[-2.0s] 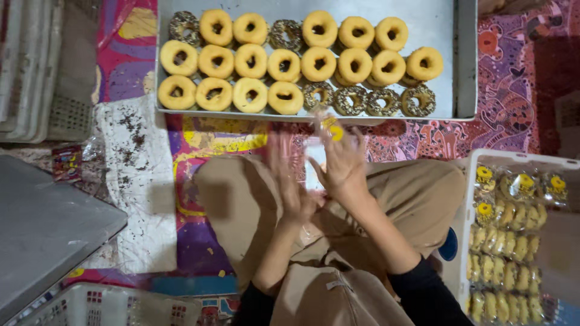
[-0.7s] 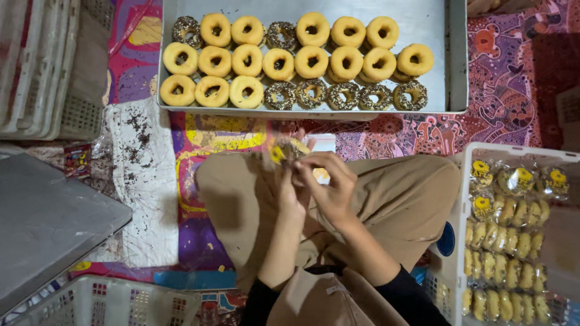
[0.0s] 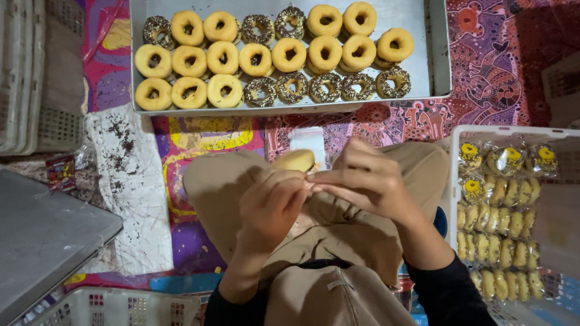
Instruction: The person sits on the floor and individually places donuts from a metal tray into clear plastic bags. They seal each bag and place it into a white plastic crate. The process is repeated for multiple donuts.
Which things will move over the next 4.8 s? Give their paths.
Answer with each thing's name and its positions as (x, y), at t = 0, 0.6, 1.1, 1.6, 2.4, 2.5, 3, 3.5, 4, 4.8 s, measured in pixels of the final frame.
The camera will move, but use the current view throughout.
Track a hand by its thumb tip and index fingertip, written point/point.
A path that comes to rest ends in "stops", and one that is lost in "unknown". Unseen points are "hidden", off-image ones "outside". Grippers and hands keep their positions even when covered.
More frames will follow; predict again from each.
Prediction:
chocolate sprinkle donut: (294, 162) (248, 182) (236, 160) (274, 130) stops
chocolate sprinkle donut: (225, 91) (225, 91) (225, 91) (225, 91) (226, 84) (221, 82) (267, 156) (292, 145) (344, 169) (277, 192)
clear plastic bag with yellow logo: (295, 167) (248, 175) (236, 160) (274, 130) stops
clear plastic bag with yellow logo: hidden hidden (309, 153) (308, 155) (188, 165) (186, 160) (248, 150) (287, 147) (344, 172) (276, 189)
left hand: (308, 184)/(304, 182) (233, 143)/(236, 147) (228, 167)/(223, 171) (289, 138)/(275, 130) (164, 167)/(171, 162) (163, 163)/(169, 158) (223, 143)/(229, 126) (263, 151)/(251, 135) (331, 187)/(333, 182) (264, 180)/(258, 172)
right hand: (325, 191)/(320, 176) (310, 171)/(304, 150) (278, 167)/(280, 170) (313, 159)/(311, 158) (220, 96)/(242, 83) (218, 92)/(235, 79) (274, 173)/(277, 143) (303, 156)/(298, 148) (362, 173)/(359, 156) (359, 135)/(365, 122)

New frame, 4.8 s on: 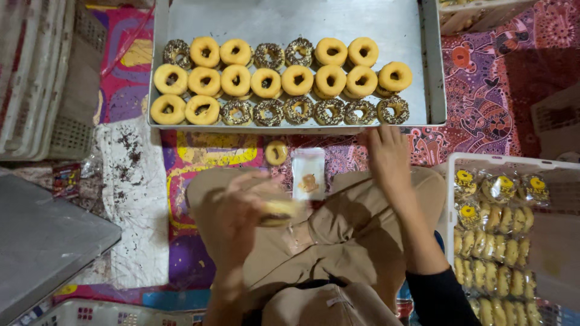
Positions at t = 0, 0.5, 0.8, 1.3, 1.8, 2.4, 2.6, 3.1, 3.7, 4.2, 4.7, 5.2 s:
chocolate sprinkle donut: (279, 211) (235, 166) (243, 223) (229, 181) (264, 155) (275, 155) stops
chocolate sprinkle donut: (330, 81) (330, 81) (330, 81) (330, 81) (330, 81) (330, 81) (330, 81) (326, 84) (275, 162) (322, 207) (257, 216) (254, 205)
clear plastic bag with yellow logo: (279, 208) (239, 167) (242, 216) (228, 180) (264, 155) (275, 155) stops
clear plastic bag with yellow logo: hidden hidden (305, 170) (305, 170) (305, 180) (323, 167) (292, 164) (270, 161) (276, 167) (322, 205) (257, 214) (254, 205)
left hand: (267, 200)/(262, 192) (221, 173)/(222, 179) (216, 193)/(218, 195) (203, 177)/(203, 184) (254, 161)/(247, 163) (332, 182)/(331, 166) (274, 170)/(281, 162) (236, 163)/(254, 151) (273, 166)/(265, 151) (316, 200)/(313, 195) (259, 202)/(260, 197) (242, 200)/(235, 209)
right hand: (358, 163)/(364, 151) (271, 164)/(271, 161) (240, 201)/(241, 198) (241, 172)/(242, 175) (305, 173)/(306, 163) (325, 185)/(321, 170) (296, 190)/(296, 163) (317, 105)/(340, 77) (299, 187)/(298, 163) (339, 193)/(332, 180) (350, 167)/(353, 166) (266, 206)/(267, 217)

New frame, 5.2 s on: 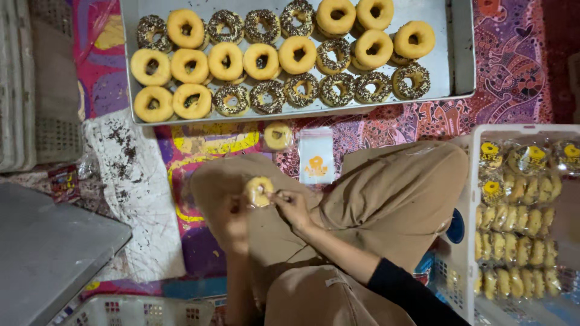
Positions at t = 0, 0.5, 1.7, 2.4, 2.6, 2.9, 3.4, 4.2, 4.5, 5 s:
chocolate sprinkle donut: (259, 191) (278, 134) (277, 140) stops
chocolate sprinkle donut: (414, 40) (414, 40) (402, 57) (310, 168) (333, 231) (337, 204) (297, 220) (292, 212) (311, 218) (269, 237)
clear plastic bag with yellow logo: (259, 192) (278, 134) (277, 140) stops
clear plastic bag with yellow logo: (316, 157) (315, 158) (277, 148) (305, 178) (334, 235) (343, 221) (310, 238) (298, 222) (309, 229) (269, 243)
left hand: (245, 189)/(239, 199) (274, 140)/(261, 134) (255, 147)/(276, 131) (299, 170)/(283, 151) (309, 188)/(321, 180) (332, 223)/(334, 219) (295, 236)/(294, 234) (295, 238)/(295, 238) (298, 233)/(294, 227) (261, 216)/(256, 210)
right hand: (271, 189)/(273, 199) (315, 160)/(319, 150) (386, 86)/(404, 54) (322, 184)/(318, 171) (337, 205)/(326, 185) (349, 217)/(345, 204) (351, 200)/(345, 197) (323, 238)/(317, 230) (312, 240)/(308, 232) (388, 163)/(391, 162)

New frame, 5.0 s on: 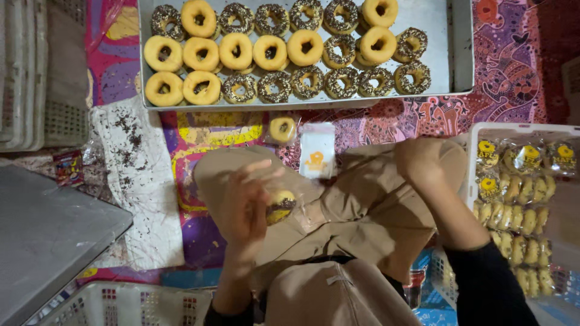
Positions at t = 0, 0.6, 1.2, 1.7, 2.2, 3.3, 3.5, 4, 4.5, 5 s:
chocolate sprinkle donut: hidden hidden hidden (280, 123) (280, 123) (406, 230) (487, 248) (481, 251) stops
chocolate sprinkle donut: (282, 129) (282, 129) (285, 127) (386, 159) (523, 245) hidden hidden hidden hidden hidden
chocolate sprinkle donut: (279, 206) (253, 189) (329, 160) (363, 173) (493, 231) (476, 215) stops
clear plastic bag with yellow logo: hidden hidden hidden (280, 123) (280, 123) (406, 230) (487, 248) (481, 251) stops
clear plastic bag with yellow logo: (282, 129) (282, 129) (285, 127) (386, 159) (523, 245) hidden hidden hidden hidden hidden
clear plastic bag with yellow logo: (281, 206) (254, 190) (329, 160) (363, 173) (493, 231) (476, 215) stops
clear plastic bag with yellow logo: hidden hidden hidden hidden hidden (315, 149) (315, 149) (315, 149) (311, 143) (272, 144)
left hand: (272, 187)/(267, 180) (241, 186)/(237, 189) (286, 142)/(285, 119) (362, 161)/(361, 145) (336, 156)/(332, 119) (402, 232)/(408, 199) (406, 217)/(406, 187) (305, 169)/(301, 153) (302, 137)/(300, 128) (257, 137)/(267, 131)
right hand: (390, 154)/(393, 154) (274, 187)/(279, 188) (331, 169)/(336, 150) (393, 170)/(390, 152) (505, 230)/(516, 236) (402, 232)/(442, 206) (461, 243)/(536, 239) (365, 169)/(367, 163) (317, 153)/(316, 149) (339, 122)/(335, 111)

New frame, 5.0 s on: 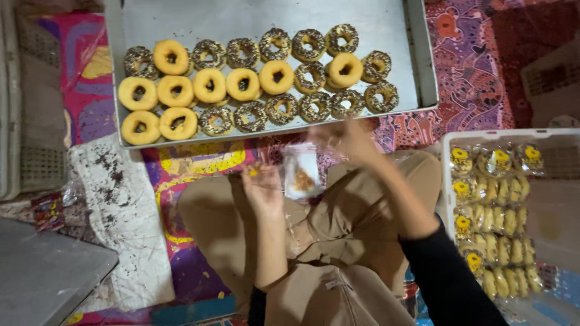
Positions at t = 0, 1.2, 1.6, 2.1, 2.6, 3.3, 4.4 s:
chocolate sprinkle donut: (345, 70) hidden (302, 198) (260, 238) (242, 211) (264, 155) (264, 155)
chocolate sprinkle donut: (276, 77) (276, 77) (276, 77) (276, 77) (276, 77) (276, 77) (283, 182)
clear plastic bag with yellow logo: (259, 172) (281, 201) (302, 202) (261, 232) (243, 211) (264, 155) (264, 155)
clear plastic bag with yellow logo: hidden hidden hidden (300, 172) (300, 172) (304, 180) (257, 168)
left hand: (243, 167)/(253, 159) (282, 192)/(281, 178) (300, 227)/(296, 226) (242, 196)/(241, 200) (224, 203)/(214, 200) (313, 170)/(314, 162) (242, 167)/(250, 157)
right hand: (321, 147)/(315, 136) (313, 206)/(308, 202) (319, 233)/(313, 220) (330, 191)/(324, 178) (277, 190)/(280, 196) (310, 190)/(306, 176) (290, 197)/(296, 165)

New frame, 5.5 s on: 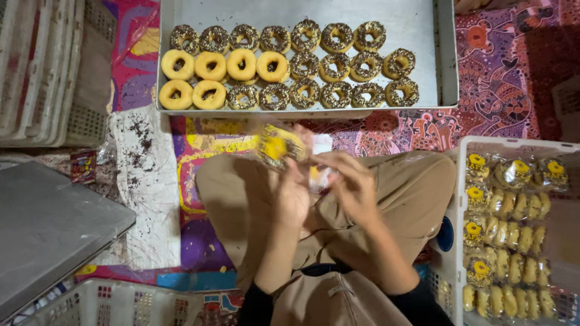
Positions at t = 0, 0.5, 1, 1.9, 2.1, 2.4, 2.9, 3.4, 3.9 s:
chocolate sprinkle donut: (280, 148) (344, 206) (305, 187) (278, 139) (279, 134) stops
chocolate sprinkle donut: (273, 66) (273, 66) (273, 66) (273, 66) (273, 66) (273, 66) (273, 66) (271, 155) hidden
clear plastic bag with yellow logo: (278, 148) (344, 202) (311, 191) (278, 139) (279, 134) stops
clear plastic bag with yellow logo: hidden (312, 158) (312, 158) (312, 158) (308, 158) (316, 156) (233, 152) (244, 145) (271, 167)
left hand: (292, 164)/(287, 137) (329, 192)/(326, 185) (303, 200)/(303, 196) (264, 145)/(263, 148) (273, 135)/(265, 132) (329, 166)/(332, 158) (219, 155)/(230, 149) (230, 149)/(248, 128) (264, 161)/(252, 149)
right hand: (318, 168)/(313, 150) (356, 178)/(352, 163) (358, 162)/(360, 154) (310, 162)/(317, 147) (316, 163)/(317, 163) (329, 175)/(325, 163) (259, 92)/(273, 84) (276, 166)/(284, 138) (291, 168)/(288, 162)

